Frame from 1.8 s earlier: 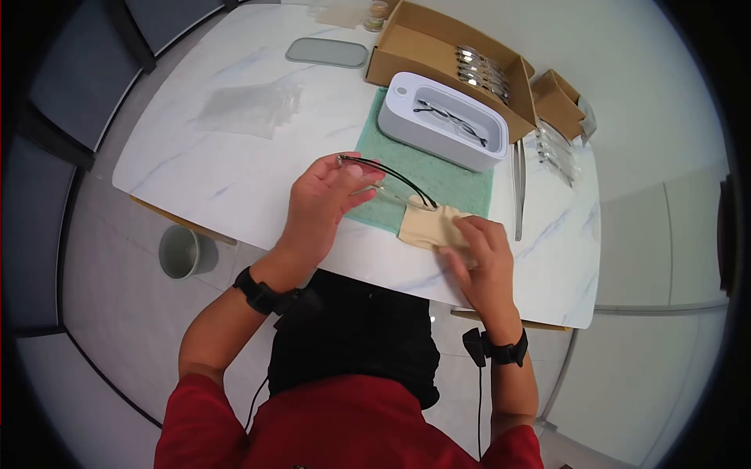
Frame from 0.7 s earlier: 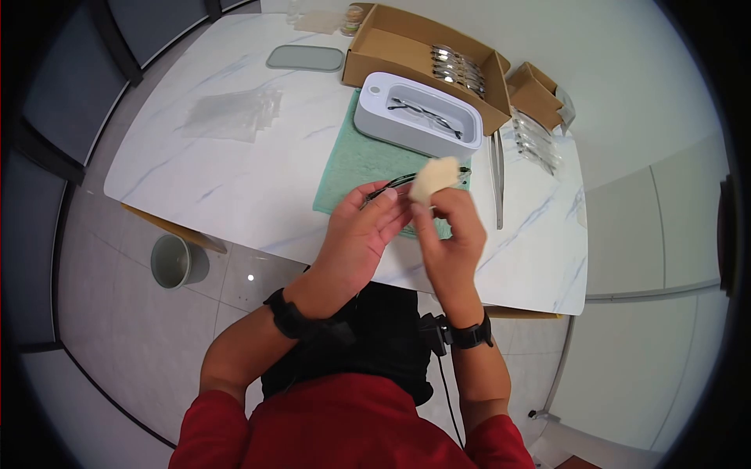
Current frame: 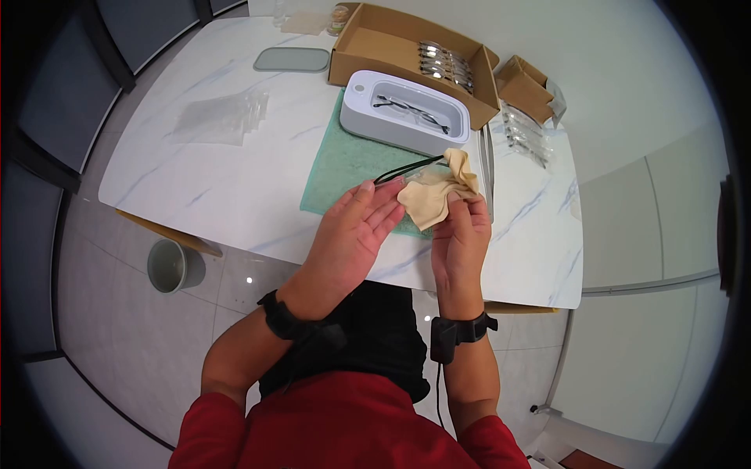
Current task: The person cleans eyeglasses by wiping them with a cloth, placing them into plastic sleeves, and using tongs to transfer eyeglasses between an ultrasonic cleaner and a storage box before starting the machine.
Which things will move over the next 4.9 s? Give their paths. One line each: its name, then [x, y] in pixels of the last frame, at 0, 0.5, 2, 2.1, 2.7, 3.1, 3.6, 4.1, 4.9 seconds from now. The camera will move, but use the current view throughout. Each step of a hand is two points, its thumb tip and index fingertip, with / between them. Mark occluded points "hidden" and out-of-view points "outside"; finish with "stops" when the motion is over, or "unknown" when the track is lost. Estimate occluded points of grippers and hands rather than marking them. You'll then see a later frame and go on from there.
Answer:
black half-rim eyeglasses: [412, 171] [421, 158] [406, 163] [415, 158] [370, 147] [352, 223] [354, 208] [357, 220] [335, 226]
beige cleaning cloth: [438, 191] [443, 179] [399, 211] [412, 204] [419, 201] [423, 188] stops
left hand: [364, 184]/[380, 182] [377, 191]/[393, 193] [367, 194]/[383, 198] [367, 202]/[382, 204] [326, 183]/[341, 181] [311, 226]/[320, 223] [248, 143]/[225, 144] [234, 142]/[222, 145] [226, 143]/[207, 147]
right hand: [455, 193]/[457, 180] [430, 192]/[428, 176] [409, 234]/[400, 218] [429, 216]/[431, 194] [439, 202]/[434, 179] [407, 235]/[400, 221] [408, 233]/[409, 225] [403, 243]/[406, 236] [380, 242]/[382, 236]

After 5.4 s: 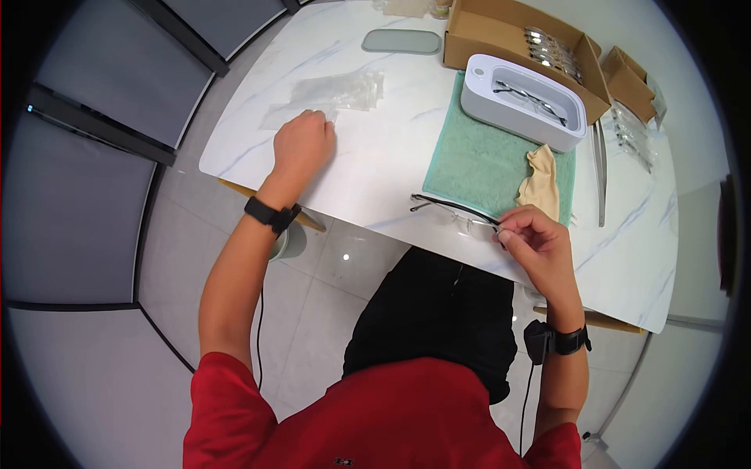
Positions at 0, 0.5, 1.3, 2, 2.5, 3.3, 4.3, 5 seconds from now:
black half-rim eyeglasses: [459, 213] [419, 193] [416, 201] [429, 206] [466, 202] [501, 225] [542, 232] [637, 169]
clear plastic sleeve: [293, 114] [337, 167] [358, 174] [426, 207] [465, 207] [509, 225] [541, 235] [637, 169]
left hand: [327, 125]/[318, 132] [362, 191]/[357, 200] [395, 209]/[391, 216] [456, 239]/[457, 240] [443, 210]/[425, 167] [467, 225]/[464, 177] [519, 227]/[526, 194] [518, 236]/[525, 230]
right hand: [501, 237]/[504, 230] [464, 219]/[465, 213] [459, 223]/[464, 216] [454, 216]/[463, 200] [511, 216]/[510, 214] [551, 214]/[549, 208] [572, 239]/[571, 231] [653, 174]/[653, 172]

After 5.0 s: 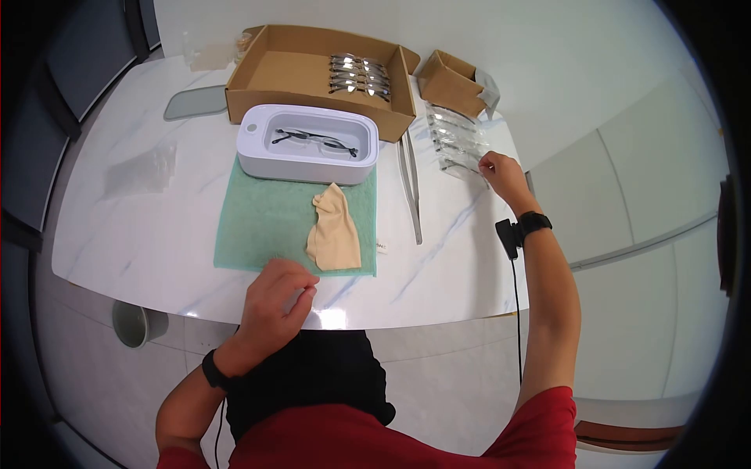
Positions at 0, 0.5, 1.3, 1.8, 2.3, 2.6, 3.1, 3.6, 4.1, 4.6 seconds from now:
beige cleaning cloth: [333, 230] [333, 230] [333, 230] [333, 230] [333, 230] [327, 227] [358, 248] stops
long metal tongs: [410, 185] [410, 185] [410, 185] [410, 185] [410, 185] [410, 182] [449, 174] [428, 175] [378, 171] [381, 163]
left hand: [308, 290]/[311, 284] [308, 289]/[312, 285] [308, 288]/[311, 284] [311, 291]/[310, 290] [307, 293]/[308, 283] [342, 300]/[325, 247] [351, 293]/[350, 264] [341, 282]/[340, 248] [342, 285]/[340, 251] [342, 284]/[337, 254]
right hand: [483, 167]/[483, 165] [478, 157]/[478, 157] [470, 165]/[469, 152] [429, 206]/[437, 185] [405, 209]/[425, 186] [415, 206]/[423, 198] [461, 233]/[458, 228] [471, 238]/[467, 213] [440, 216]/[440, 189] [439, 203]/[435, 180]

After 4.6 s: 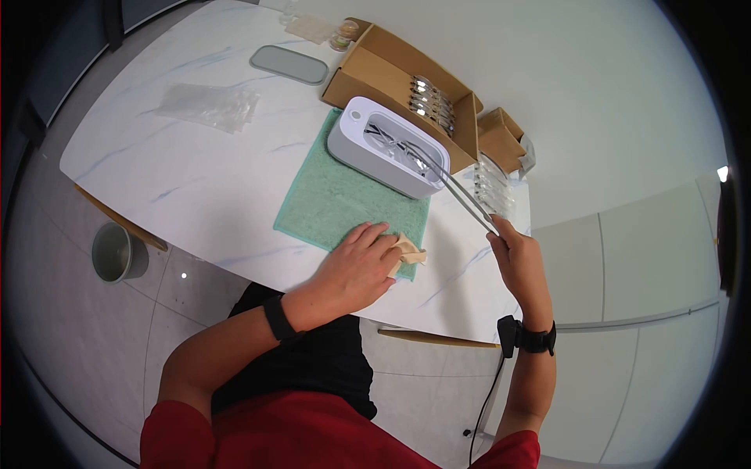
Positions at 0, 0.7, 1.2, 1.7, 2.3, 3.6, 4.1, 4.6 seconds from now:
long metal tongs: [459, 192] [482, 186] [447, 245] [440, 244] [484, 147] [482, 190] [489, 199] [472, 243]
black half-rim eyeglasses: [400, 148] [426, 111] [380, 190] [368, 198] stops
dark thin-framed eyeglasses: hidden hidden hidden [432, 115] [432, 115] [411, 146] [399, 150] [399, 150]
left hand: [391, 281]/[397, 254] [390, 282]/[400, 252] [391, 282]/[400, 256] [390, 283]/[401, 257] [394, 286]/[405, 257] [393, 285]/[400, 260] [393, 271]/[402, 256] [385, 259]/[395, 250]
right hand: [491, 238]/[493, 219] [503, 248]/[506, 230] [487, 300]/[489, 278] [486, 299]/[489, 275] [510, 181]/[516, 177] [518, 233]/[520, 215] [518, 259]/[521, 240] [484, 290]/[486, 282]

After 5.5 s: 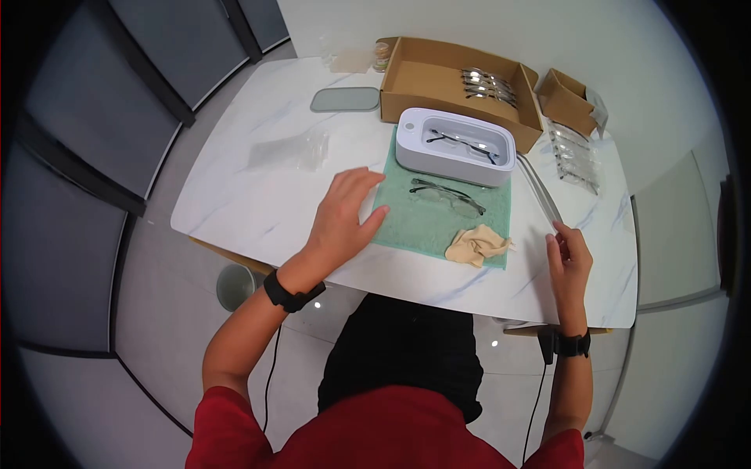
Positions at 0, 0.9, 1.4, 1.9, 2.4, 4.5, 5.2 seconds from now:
long metal tongs: [540, 191] [551, 212] stops
left hand: [380, 210]/[381, 179] [401, 160]/[410, 128] [400, 160]/[409, 129] [398, 153]/[408, 108] [394, 155]/[411, 121] [395, 160]/[412, 128] [400, 158]/[411, 130]
right hand: [552, 240]/[555, 225] [535, 241]/[535, 239] stops

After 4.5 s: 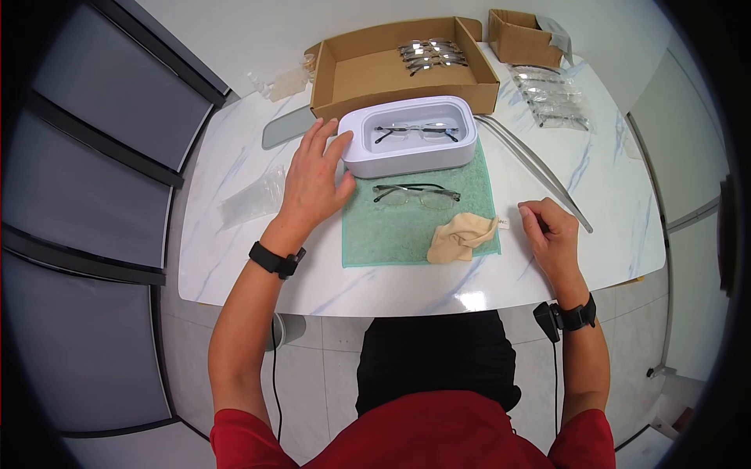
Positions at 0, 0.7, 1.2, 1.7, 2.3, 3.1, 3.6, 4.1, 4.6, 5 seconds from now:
beige cleaning cloth: [461, 237] [461, 237] [461, 237] [461, 237] [461, 237] [461, 237] [463, 236] [473, 249] [472, 241] [446, 229]
left hand: [343, 174]/[347, 136] [347, 171]/[347, 138] [346, 171]/[346, 138] [345, 167]/[345, 136] [349, 170]/[347, 139] [393, 222]/[398, 190] [442, 250]/[435, 239] [456, 244]/[451, 238] [426, 243]/[421, 237] [407, 253]/[405, 237]

